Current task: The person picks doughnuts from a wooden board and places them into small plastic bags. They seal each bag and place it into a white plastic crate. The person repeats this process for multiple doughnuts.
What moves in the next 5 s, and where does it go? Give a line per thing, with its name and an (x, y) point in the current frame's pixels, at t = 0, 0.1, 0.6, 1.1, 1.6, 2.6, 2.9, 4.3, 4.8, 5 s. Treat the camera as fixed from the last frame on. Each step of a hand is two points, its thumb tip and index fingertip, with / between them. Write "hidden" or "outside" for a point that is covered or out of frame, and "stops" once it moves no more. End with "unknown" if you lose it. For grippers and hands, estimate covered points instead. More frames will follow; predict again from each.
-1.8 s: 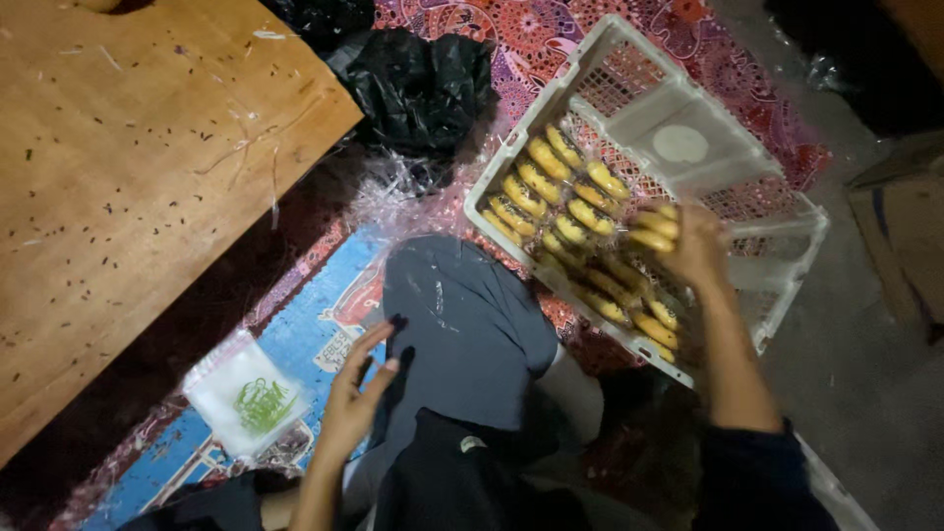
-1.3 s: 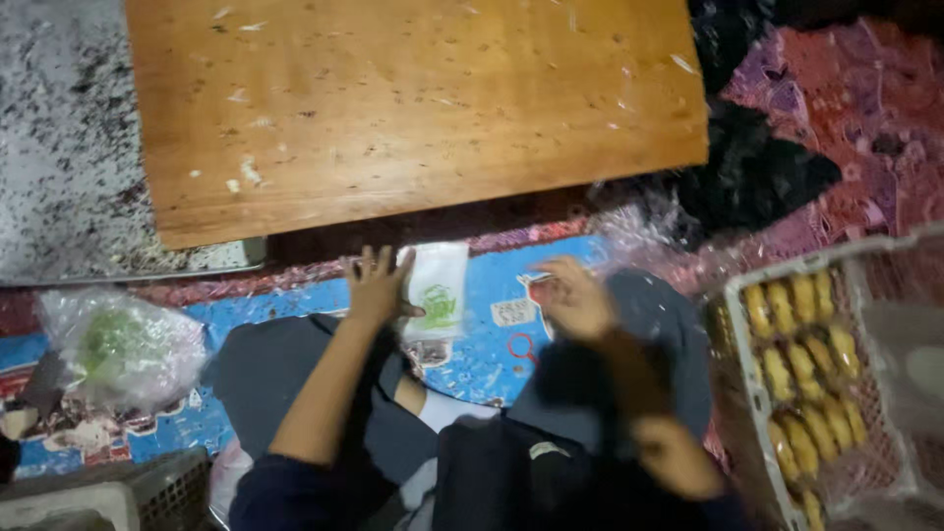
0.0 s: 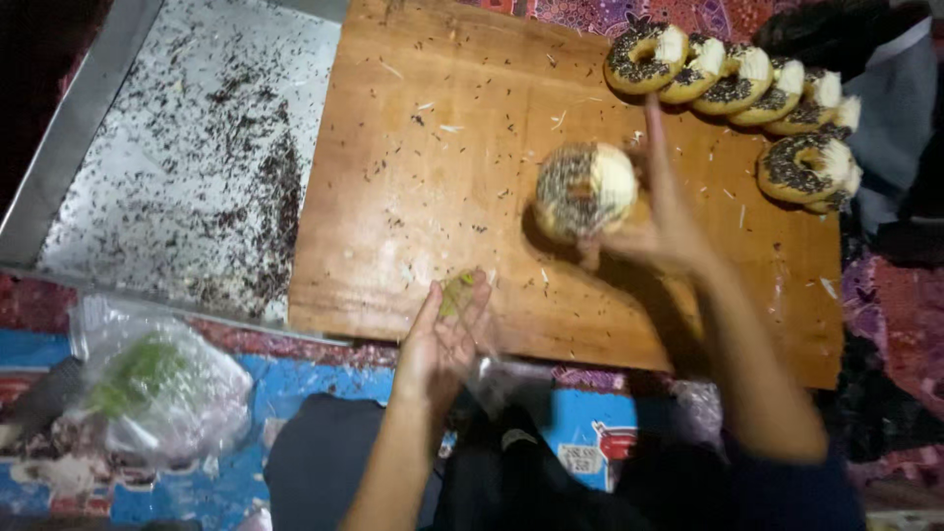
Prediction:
doughnut with chocolate sprinkles and cheese: (586, 192) (604, 350) (548, 471) outside outside outside (540, 410) (621, 376) stops
doughnut with chocolate sprinkles and cheese: (804, 167) (804, 167) (804, 167) (804, 167) (804, 167) (804, 167) (804, 167) (781, 215) outside outside
clear plastic bag with green logo: (472, 317) (478, 325) (530, 418) outside outside (365, 520) (539, 406) (620, 375) stops
clear plastic bag with green logo: hidden hidden hidden (496, 426) (496, 426) (496, 426) (496, 426) (565, 346) (580, 430) (637, 513)
left hand: (428, 285)/(464, 274) (436, 296)/(475, 284) (543, 435)/(553, 417) outside outside outside (474, 513)/(454, 458) (519, 321)/(549, 318) (569, 425)/(552, 387) (628, 518)/(618, 456)
right hand: (580, 256)/(655, 102) (599, 388)/(692, 256) outside outside outside (413, 484)/(417, 481) (547, 400)/(557, 384) (740, 251)/(881, 154) outside/(860, 503) outside

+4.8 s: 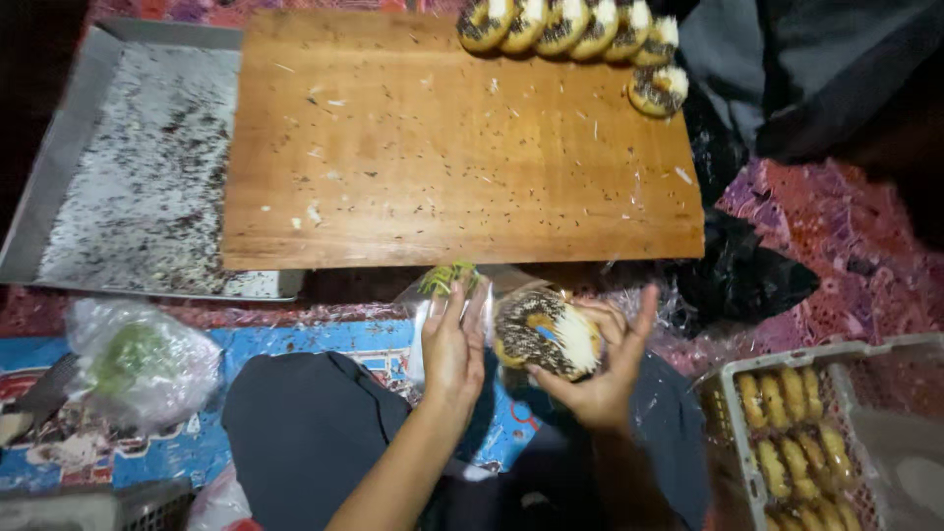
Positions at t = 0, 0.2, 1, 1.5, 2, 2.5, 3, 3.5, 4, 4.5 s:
doughnut with chocolate sprinkles and cheese: (547, 333) (550, 369) (487, 382) (513, 446) (502, 476) (493, 498) (295, 419) (537, 297) (555, 276) (555, 276)
clear plastic bag with green logo: (465, 295) (490, 333) (487, 367) (519, 423) (516, 464) (496, 494) (298, 420) (537, 297) (555, 276) (555, 276)
clear plastic bag with green logo: hidden hidden hidden (427, 350) (427, 350) (427, 350) (427, 350) (427, 350) (443, 317) (410, 293)
left hand: (455, 292)/(450, 276) (484, 332)/(487, 301) (468, 341)/(451, 325) (513, 448)/(480, 375) (515, 442)/(531, 422) (449, 473)/(500, 437) (298, 436)/(290, 433) (425, 386)/(408, 338) (428, 338)/(402, 285) (377, 279)/(402, 276)
right hand: (531, 364)/(653, 287) (531, 382)/(662, 313) (513, 388)/(505, 369) (568, 415)/(550, 400) (561, 442)/(551, 413) (512, 489)/(499, 435) (372, 387)/(371, 388) (537, 297)/(556, 292) (440, 318)/(442, 313) (613, 147)/(686, 79)

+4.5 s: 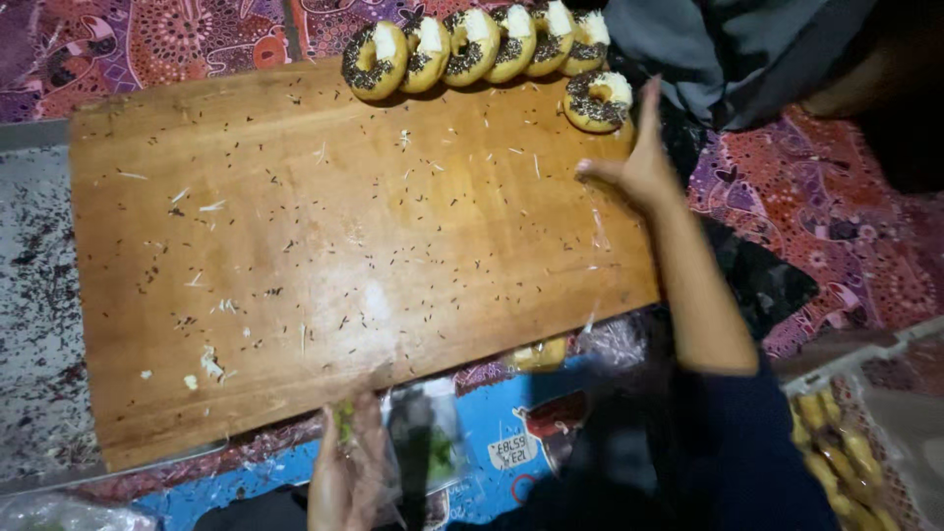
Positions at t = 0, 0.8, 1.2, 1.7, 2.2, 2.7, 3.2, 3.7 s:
doughnut with chocolate sprinkles and cheese: (538, 360) (538, 360) (538, 360) (538, 360) (538, 360) (538, 360) (552, 375) outside
doughnut with chocolate sprinkles and cheese: (540, 351) (540, 351) (540, 351) (540, 351) (540, 351) (540, 351) (561, 373) outside
doughnut with chocolate sprinkles and cheese: (597, 100) (443, 464) outside outside outside outside (558, 364) outside
clear plastic bag with green logo: (538, 360) (538, 360) (538, 360) (538, 360) (538, 360) (538, 360) (554, 376) outside
clear plastic bag with green logo: (540, 351) (540, 351) (540, 351) (540, 351) (540, 351) (540, 351) (561, 373) outside
clear plastic bag with green logo: (366, 435) (399, 517) outside outside outside outside (573, 370) outside
left hand: (326, 406)/(357, 389) (412, 424)/(420, 399) (428, 528)/(442, 490) outside outside outside (525, 376)/(523, 361) outside/(580, 488)
right hand: (574, 178)/(647, 89) (455, 494)/(547, 388) outside/(485, 522) outside outside outside/(406, 520) (552, 367)/(545, 345) outside

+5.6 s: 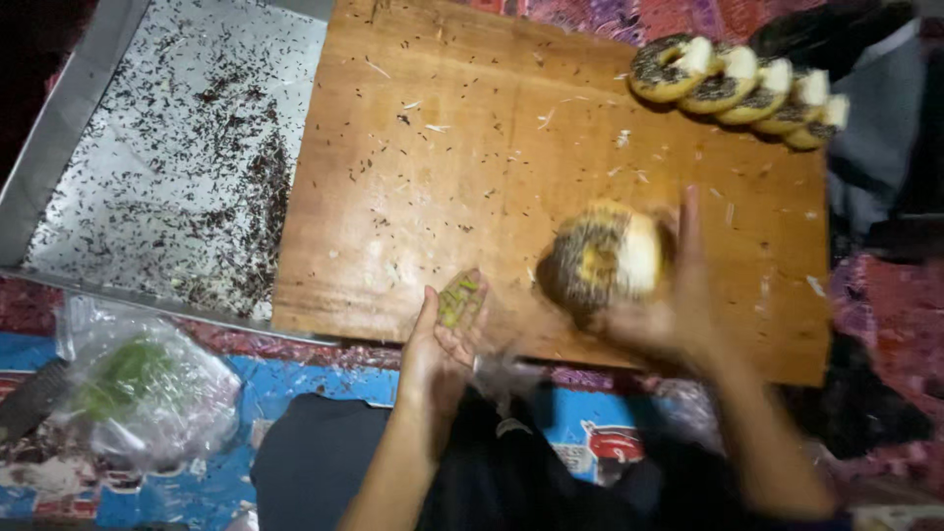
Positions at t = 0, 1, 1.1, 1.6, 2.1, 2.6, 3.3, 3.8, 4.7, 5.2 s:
doughnut with chocolate sprinkles and cheese: (608, 260) outside outside outside outside outside (419, 518) (614, 388) stops
clear plastic bag with green logo: (475, 322) outside outside outside outside outside (419, 522) (618, 389) stops
clear plastic bag with green logo: hidden (484, 421) (484, 421) (484, 421) (484, 421) (484, 421) (484, 421) (484, 421) outside outside
left hand: (425, 291)/(465, 277) outside/(617, 519) outside outside/(626, 526) outside outside outside/(382, 515) (469, 371)/(462, 367) (496, 504)/(514, 497) (503, 491)/(504, 492)
right hand: (582, 294)/(679, 153) outside outside outside outside outside (454, 490)/(453, 463) (566, 400)/(574, 384) outside outside

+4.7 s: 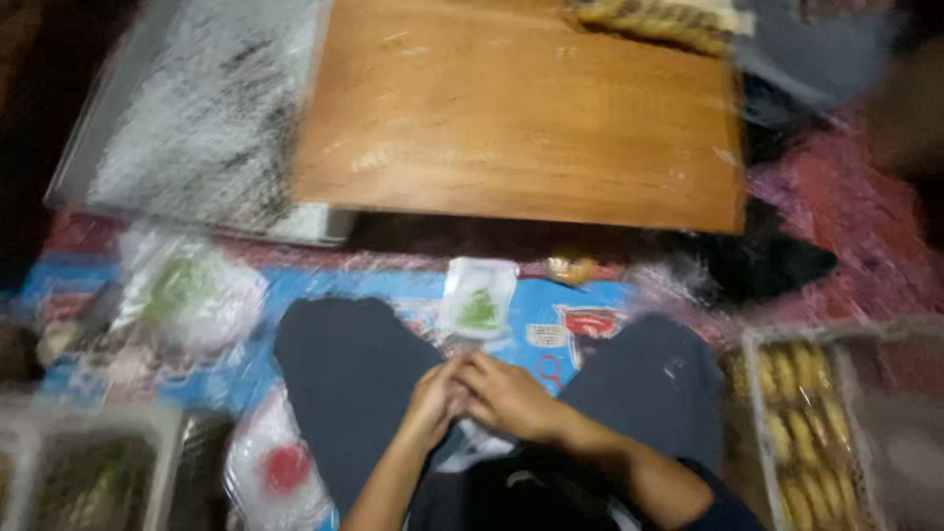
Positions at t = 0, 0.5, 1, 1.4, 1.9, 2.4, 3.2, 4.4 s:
doughnut with chocolate sprinkles and cheese: (516, 12) (516, 12) (516, 12) (516, 12) (519, 27) (525, 315) (547, 301) (495, 317)
clear plastic bag with green logo: (469, 428) (485, 413) (490, 297) (403, 298) (412, 282) (458, 275) (492, 288) (493, 309)
left hand: (458, 355)/(475, 356) (464, 352)/(467, 357) (428, 273)/(459, 257) (380, 254)/(399, 256) (386, 221)/(406, 226) (425, 226)/(444, 219) (439, 277)/(465, 265) (492, 324)/(472, 300)
right hand: (462, 402)/(457, 364) (510, 359)/(506, 369) (597, 280)/(586, 279) (701, 139)/(737, 110) (521, 69)/outside (519, 346)/(597, 303) (538, 341)/(597, 260) (531, 347)/(543, 323)

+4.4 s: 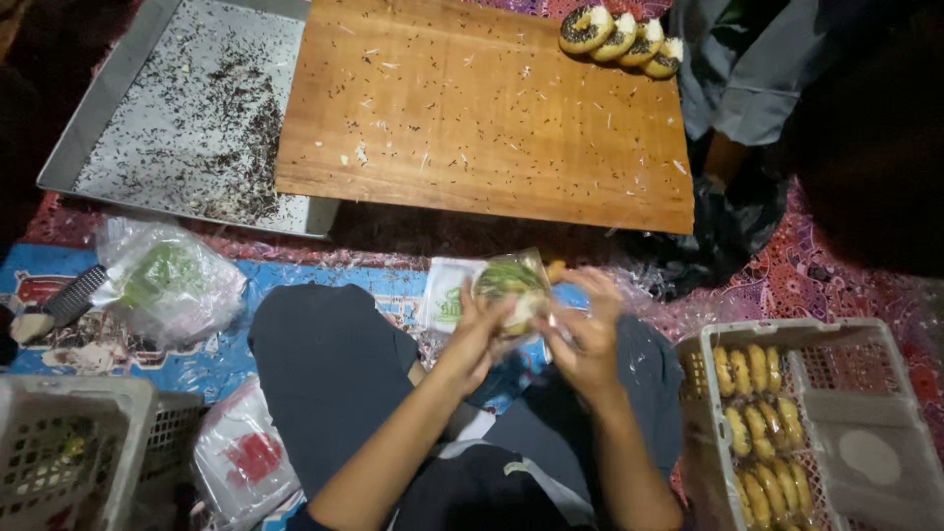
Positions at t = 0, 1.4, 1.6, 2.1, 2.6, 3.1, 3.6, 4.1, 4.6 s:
doughnut with chocolate sprinkles and cheese: (510, 296) (337, 346) (376, 354) (579, 262) stops
doughnut with chocolate sprinkles and cheese: (586, 30) (586, 30) (586, 30) (586, 30) (586, 30) (596, 29) (553, 197) (544, 261) (559, 387)
clear plastic bag with green logo: (509, 291) (337, 349) (376, 356) (579, 262) stops
clear plastic bag with green logo: (448, 295) (448, 295) (448, 295) (480, 313) (485, 268) (468, 183) (527, 191) (540, 249) (559, 388)
left hand: (507, 299)/(490, 278) (314, 372)/(315, 375) (359, 381)/(355, 368) (462, 337)/(463, 280) (450, 274)/(447, 262) (438, 162)/(461, 168) (492, 194)/(511, 182) (522, 261)/(520, 249) (538, 355)/(549, 358)
right hand: (542, 322)/(557, 299) (383, 344)/(378, 350) (425, 350)/(426, 343) (501, 296)/(499, 282) (494, 317)/(474, 283) (591, 73)/outside (544, 239)/(629, 180) (562, 277)/(578, 251) (607, 314)/(614, 289)

